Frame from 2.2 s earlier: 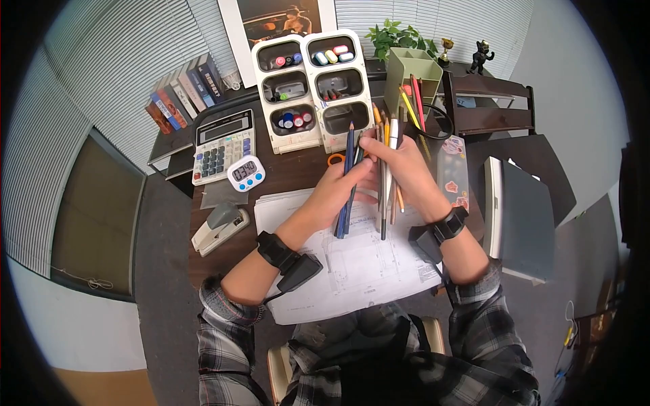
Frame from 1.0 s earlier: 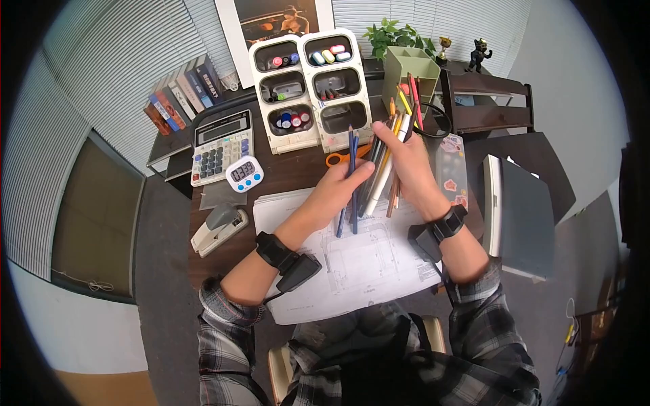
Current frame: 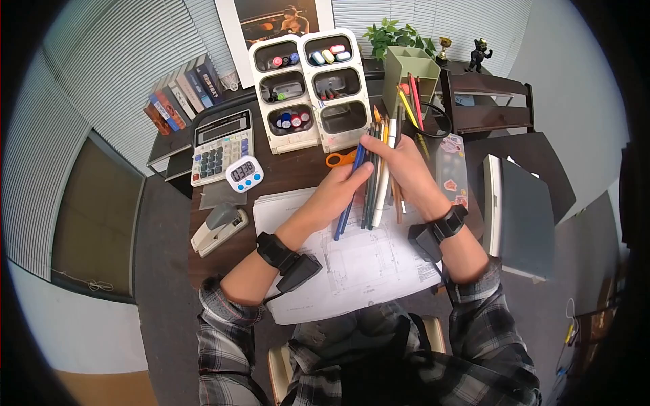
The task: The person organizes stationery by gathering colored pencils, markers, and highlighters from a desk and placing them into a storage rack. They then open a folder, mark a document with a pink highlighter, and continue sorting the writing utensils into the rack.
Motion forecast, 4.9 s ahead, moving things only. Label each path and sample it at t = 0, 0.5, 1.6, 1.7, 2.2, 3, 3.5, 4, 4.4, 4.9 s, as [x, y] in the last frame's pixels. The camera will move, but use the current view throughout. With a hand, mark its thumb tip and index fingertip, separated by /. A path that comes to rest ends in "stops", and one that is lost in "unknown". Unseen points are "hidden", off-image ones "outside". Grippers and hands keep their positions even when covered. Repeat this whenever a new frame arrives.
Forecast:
bundle of colored pencils and a white pen: [376, 173] [375, 175] [378, 169] [378, 169] [377, 164] [355, 155] [365, 155] [379, 159] stops
left hand: [371, 163]/[377, 179] [360, 161]/[373, 172] [390, 201]/[384, 181] [391, 205]/[386, 193] [387, 195]/[377, 188] [369, 169]/[369, 164] [379, 187]/[370, 164] [385, 195]/[375, 157] [389, 193]/[376, 152] [392, 199]/[378, 168]
right hand: [366, 137]/[366, 144] [366, 140]/[363, 145] [365, 138]/[365, 148] [367, 136]/[365, 145] [365, 141]/[361, 140] [346, 159]/[338, 151] [344, 168]/[341, 152] [349, 175]/[354, 168] [350, 170]/[355, 162] [352, 166]/[364, 161]

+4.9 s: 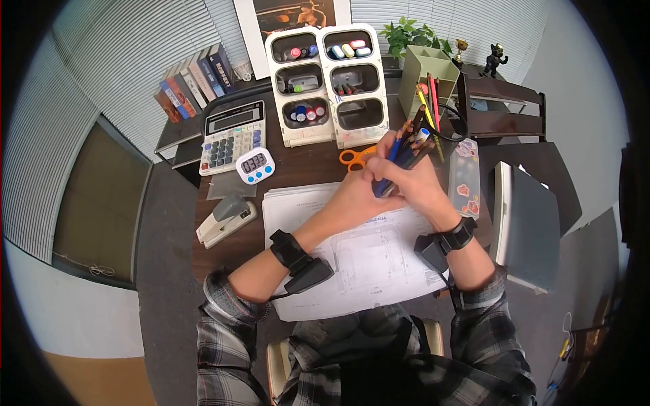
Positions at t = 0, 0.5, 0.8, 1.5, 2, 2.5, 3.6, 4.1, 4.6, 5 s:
bundle of colored pencils and a white pen: [399, 160] [407, 155] [422, 139] [476, 87] [461, 102] [457, 106] [447, 108] stops
left hand: [406, 201]/[394, 168] [405, 205]/[392, 177] [405, 204]/[392, 184] [402, 196]/[393, 187] [402, 194]/[392, 187] [401, 194]/[392, 188] [373, 156]/[369, 152] [367, 155]/[364, 153] [344, 131]/[326, 117] [340, 129]/[311, 100]
right hand: [369, 164]/[381, 160] [384, 144]/[393, 147] [416, 111]/[415, 117] [469, 63]/[470, 73] [448, 83]/[454, 87] [442, 97]/[447, 98] [358, 133]/[364, 104] [344, 101]/[345, 89] [368, 91]/[371, 77] [361, 99]/[363, 89]

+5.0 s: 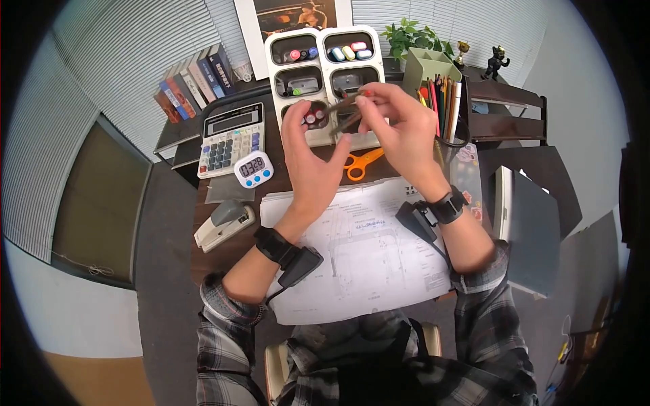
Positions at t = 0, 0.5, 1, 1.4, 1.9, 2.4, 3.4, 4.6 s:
brown pen: [343, 104] [328, 129] [324, 128] [316, 126] [320, 131] [330, 131] [344, 129] [347, 136]
brown pen: [346, 123] [331, 129] [328, 130] [319, 128] [322, 133] [328, 133] [338, 132] [340, 138]
brown pen: hidden hidden hidden [354, 86] [347, 128] [334, 125] [333, 134] [334, 138]
left hand: [339, 134]/[310, 104] [340, 136]/[339, 135] [335, 134]/[337, 138] [329, 131]/[333, 138] [328, 129]/[334, 134] [340, 137]/[341, 140] [345, 142]/[343, 133] [346, 138]/[354, 135]
right hand: [361, 104]/[363, 94] [354, 110]/[354, 99] [354, 127]/[340, 100] [368, 106]/[360, 81] [360, 112]/[356, 104] [339, 127]/[344, 115] [338, 128]/[333, 134] [344, 126]/[338, 134]

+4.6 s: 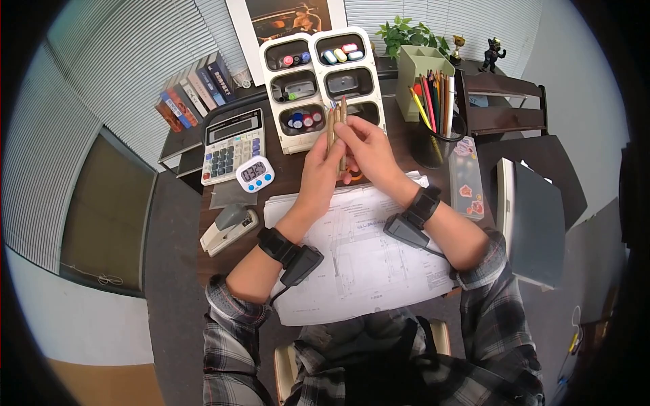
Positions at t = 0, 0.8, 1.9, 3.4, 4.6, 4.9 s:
brown pen: [343, 137] [345, 140] [349, 141] [347, 141] [355, 124] [360, 94]
brown pen: [336, 139] [340, 143] [343, 144] [342, 144] [323, 134] [321, 133]
brown pen: [330, 139] [335, 145] [338, 146] [337, 146] [318, 134] [317, 135]
left hand: [342, 139]/[350, 135] [331, 137]/[356, 138] [340, 143]/[356, 143] [350, 145]/[358, 151] [330, 136]/[340, 149] [329, 137]/[337, 149]
right hand: [340, 127]/[334, 135] [337, 129]/[334, 143] [338, 125]/[329, 142] [334, 127]/[330, 143] [366, 108]/[368, 105] [379, 95]/[383, 86]

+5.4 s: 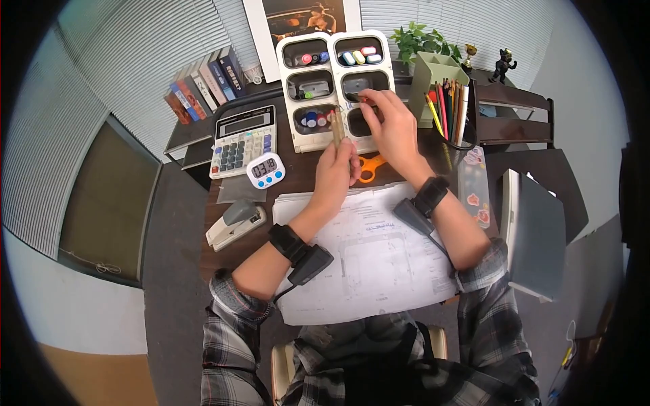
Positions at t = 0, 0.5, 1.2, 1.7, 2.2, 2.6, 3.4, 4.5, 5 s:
brown pen: [339, 132] [349, 129] [391, 95] [363, 96] stops
brown pen: [335, 134] [343, 134] [339, 133] [342, 133] [352, 144] [390, 89] [371, 96] hidden hidden
left hand: [347, 139]/[353, 153] [351, 139]/[358, 152] [348, 138]/[363, 143] [352, 139]/[366, 145] [363, 146]/[368, 154] [367, 152]/[367, 145] [369, 156]/[367, 148] [367, 151]/[362, 147] [345, 141]/[341, 140]
right hand: [366, 106]/[366, 93] [358, 118]/[359, 113] [403, 92]/[407, 86] [375, 105]/[376, 93] [352, 129]/[360, 128] [404, 87]/[408, 78] [380, 106]/[381, 91] [302, 107]/[296, 82] [317, 109]/[314, 90]

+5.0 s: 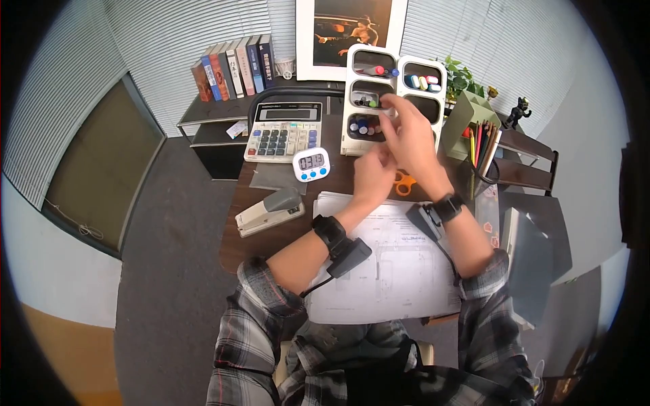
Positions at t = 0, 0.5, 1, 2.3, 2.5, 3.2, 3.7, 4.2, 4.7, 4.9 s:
blue-capped gray markers: [361, 128] [361, 128] [364, 125] [395, 147] [396, 148] [398, 146] [402, 145] stops
red-capped gray markers: [375, 129] [375, 129] [375, 129] hidden hidden [381, 134] [379, 137] [374, 128] [367, 131] [361, 132]
left hand: [394, 154]/[390, 153] [367, 139]/[365, 122] [368, 132]/[359, 120] [381, 142]/[384, 127] [380, 143]/[383, 125] [385, 144]/[383, 129] [384, 144]/[388, 129] [375, 133]/[379, 120] [362, 119]/[363, 115] [360, 120]/[363, 123]
right hand: [384, 119]/[385, 102] [382, 161]/[382, 148] [380, 166]/[379, 157] [389, 152]/[398, 155] [391, 150]/[400, 155] [392, 151]/[400, 154] [396, 148]/[404, 149] [401, 146]/[406, 146] [406, 137]/[403, 141] [409, 135]/[403, 142]

